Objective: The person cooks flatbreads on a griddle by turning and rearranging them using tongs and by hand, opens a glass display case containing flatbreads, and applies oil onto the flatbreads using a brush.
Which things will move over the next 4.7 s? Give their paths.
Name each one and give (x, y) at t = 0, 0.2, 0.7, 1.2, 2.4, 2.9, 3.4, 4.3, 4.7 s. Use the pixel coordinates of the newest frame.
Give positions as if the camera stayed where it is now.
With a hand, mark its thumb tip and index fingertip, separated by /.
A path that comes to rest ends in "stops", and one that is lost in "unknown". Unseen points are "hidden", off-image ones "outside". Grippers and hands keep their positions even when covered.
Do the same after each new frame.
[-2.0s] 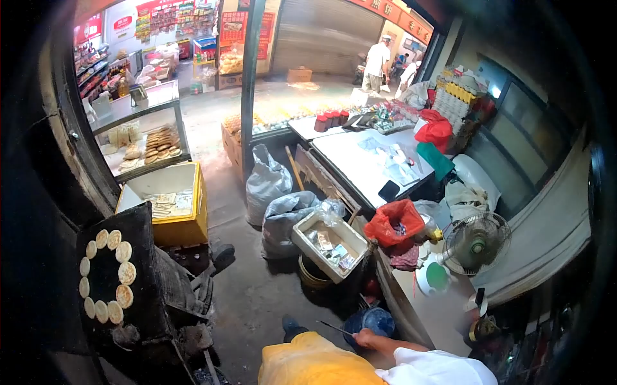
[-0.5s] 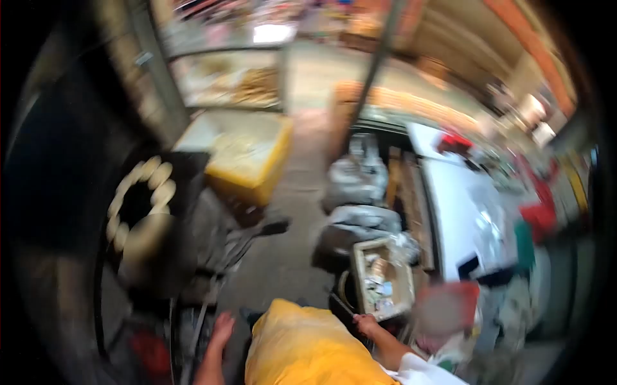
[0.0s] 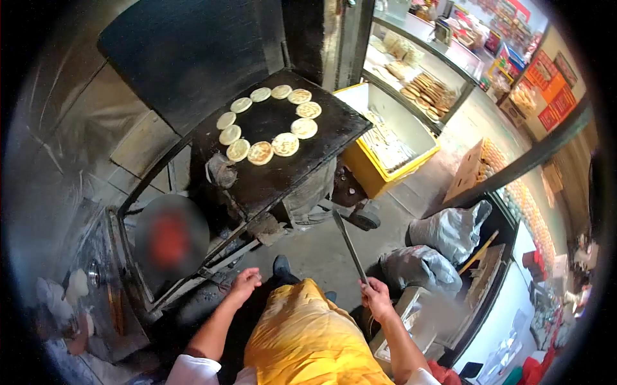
metal tongs: (351, 249) (310, 220) (277, 180) (284, 177) (392, 282) (436, 225) (480, 146) (486, 43) (484, 44)
left hand: (258, 275)/(258, 270) (230, 229)/(233, 225) (219, 144)/(217, 137) (225, 132)/(221, 119) (343, 228)/(346, 231) (388, 207)/(388, 205) (410, 156)/(410, 155) (396, 78)/(393, 78) (392, 73)/(389, 72)
right hand: (363, 284)/(361, 289) (329, 261)/(326, 264) (289, 214)/(288, 215) (286, 209)/(286, 207) (384, 311)/(380, 313) (431, 255)/(428, 259) (474, 168)/(469, 172) (480, 61)/(477, 62) (477, 56)/(475, 59)

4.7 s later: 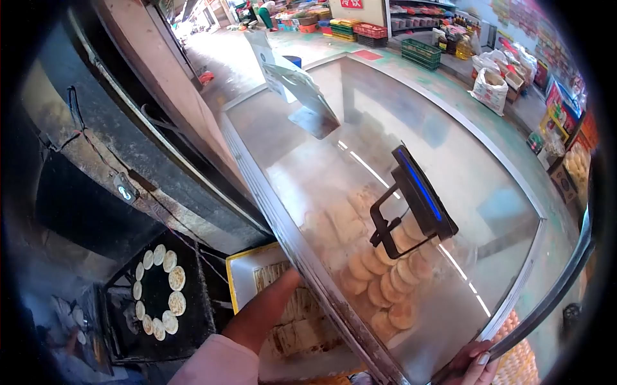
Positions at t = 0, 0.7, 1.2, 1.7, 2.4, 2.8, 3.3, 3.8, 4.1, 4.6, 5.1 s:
metal tongs: (564, 279) (577, 268) (581, 280) (568, 288) (558, 263) (555, 243) (541, 247) (515, 372) outside (181, 380) (158, 364)
left hand: (324, 239)/(322, 234) (359, 234)/(359, 227) (365, 201)/(361, 192) (351, 206)/(355, 199) (365, 233)/(360, 220) (360, 236)/(356, 224) (344, 281)/(345, 268) outside/(271, 383) (221, 379)/(225, 376) outside (154, 375)/(156, 371)
right hand: (488, 350)/(475, 351) (485, 349)/(472, 350) (483, 348)/(472, 347) (482, 346)/(469, 346) (478, 346)/(468, 347) (477, 349)/(465, 349) (479, 351)/(464, 354) outside/(457, 383) outside outside outside

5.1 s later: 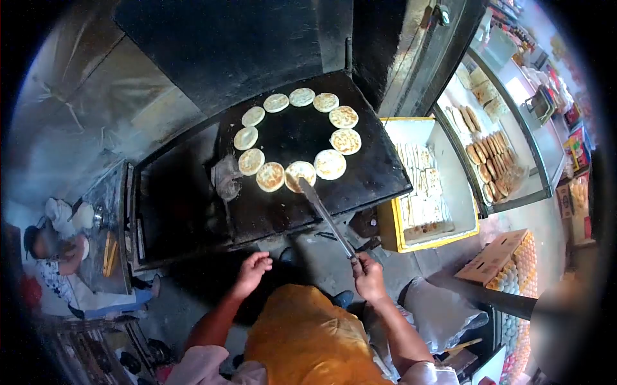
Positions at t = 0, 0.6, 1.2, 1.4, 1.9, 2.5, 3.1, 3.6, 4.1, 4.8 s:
metal tongs: (328, 219) (247, 136) (247, 147) (246, 156) (252, 185) (238, 251) (122, 282) (95, 274) (95, 254) (83, 256)
round flatbread: (251, 162) (251, 162) (238, 140) (240, 140) (245, 132) (250, 139) stops
left hand: (266, 260)/(268, 254) (228, 133)/(230, 132) (228, 126)/(235, 128) (230, 130)/(235, 128) (236, 143)/(238, 130) (229, 250)/(237, 246) (157, 286)/(160, 285) (115, 280)/(112, 276) (113, 260)/(112, 257) (94, 248)/(96, 246)
right hand: (353, 259)/(352, 259) (281, 185)/(283, 181) (275, 198)/(275, 200) (271, 211)/(271, 212) (275, 249)/(273, 247) (264, 291)/(268, 286) (256, 336)/(260, 332) (255, 332)/(256, 335) (215, 343)/(215, 345) (215, 339)/(215, 341)

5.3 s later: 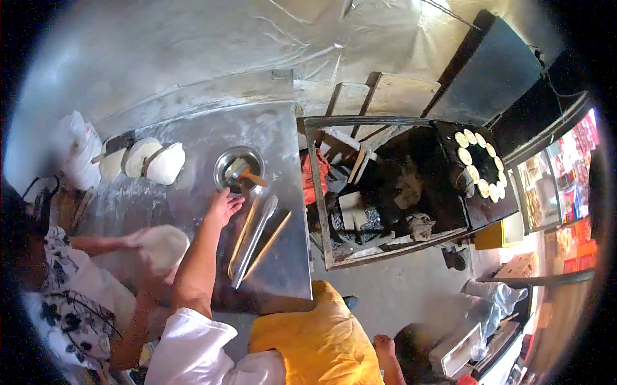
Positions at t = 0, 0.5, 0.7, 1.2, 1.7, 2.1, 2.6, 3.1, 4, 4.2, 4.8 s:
steel oil bowl: (238, 170) (255, 173) (298, 194) (397, 276) (452, 293) (487, 282) (500, 223) (494, 203) (490, 190) stops
orange-handled brush: (246, 173) (262, 177) (303, 201) (413, 278) (475, 312) (502, 290) (519, 230) (515, 207) (507, 191) (510, 194) (514, 181)
brown-handled brush: (239, 183) (255, 190) (291, 216) (386, 288) (443, 300) (475, 285) (489, 228) (487, 214) (488, 201) stops
left hand: (228, 188)/(232, 190) (244, 194)/(246, 192) (277, 215)/(281, 208) (369, 282)/(373, 279) (437, 289)/(436, 290) (479, 288)/(473, 283) (493, 230)/(489, 225) (490, 214)/(484, 208) (490, 202)/(481, 197) stops
right hand: (378, 337)/(374, 338) (376, 324)/(374, 324) (362, 296)/(366, 286) (420, 291)/(423, 284) (472, 316)/(476, 314) (500, 291)/(503, 289) (520, 236)/(518, 236) (521, 209)/(517, 208) (514, 192)/(510, 192) (517, 195)/(513, 195) (521, 185)/(519, 185)

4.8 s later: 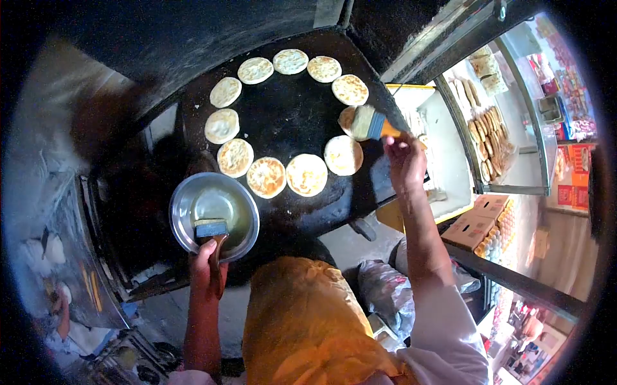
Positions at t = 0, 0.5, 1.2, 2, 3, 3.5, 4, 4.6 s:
steel oil bowl: (214, 218) (214, 213) (178, 220) (171, 159) (155, 185) (161, 186) (192, 187) (213, 201)
orange-handled brush: (382, 127) (375, 164) (262, 159) (188, 147) (281, 65) (349, 72) (386, 103) (382, 126)
brown-handled brush: (213, 242) (212, 237) (180, 243) (170, 182) (157, 207) (163, 209) (189, 213) (210, 226)
left hand: (212, 243)/(211, 226) (210, 239)/(212, 225) (181, 247)/(177, 233) (168, 179)/(170, 168) (153, 211)/(153, 204) (159, 213)/(159, 200) (183, 215)/(191, 204) (205, 229)/(208, 211)
right hand: (409, 135)/(401, 134) (402, 170)/(394, 168) (285, 154)/(281, 150) (186, 141)/(189, 137) (295, 58)/(290, 58) (362, 73)/(359, 73) (407, 116)/(400, 113) (409, 136)/(402, 132)

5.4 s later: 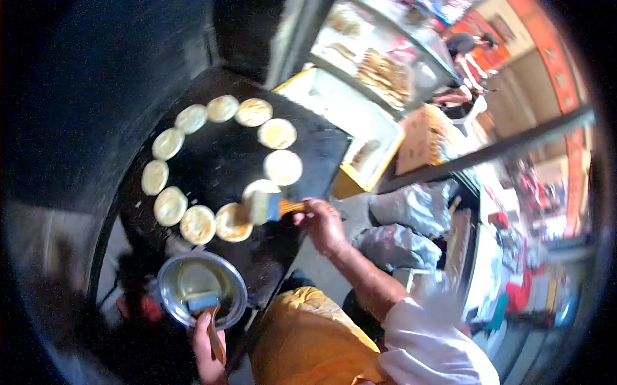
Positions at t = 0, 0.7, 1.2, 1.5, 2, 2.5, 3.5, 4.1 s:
metal tongs: hidden hidden hidden outside outside outside outside (332, 348)
steel oil bowl: (202, 291) (273, 363) outside outside outside outside stops
orange-handled brush: (281, 207) outside outside outside outside outside hidden hidden
brown-handled brush: (207, 316) outside outside outside outside outside hidden hidden
left hand: (205, 316)/(199, 300) (284, 381)/(287, 369) outside outside outside outside outside (310, 379)/(308, 373)
right hand: (312, 202)/(304, 202) outside outside outside outside outside outside (359, 364)/(356, 360)

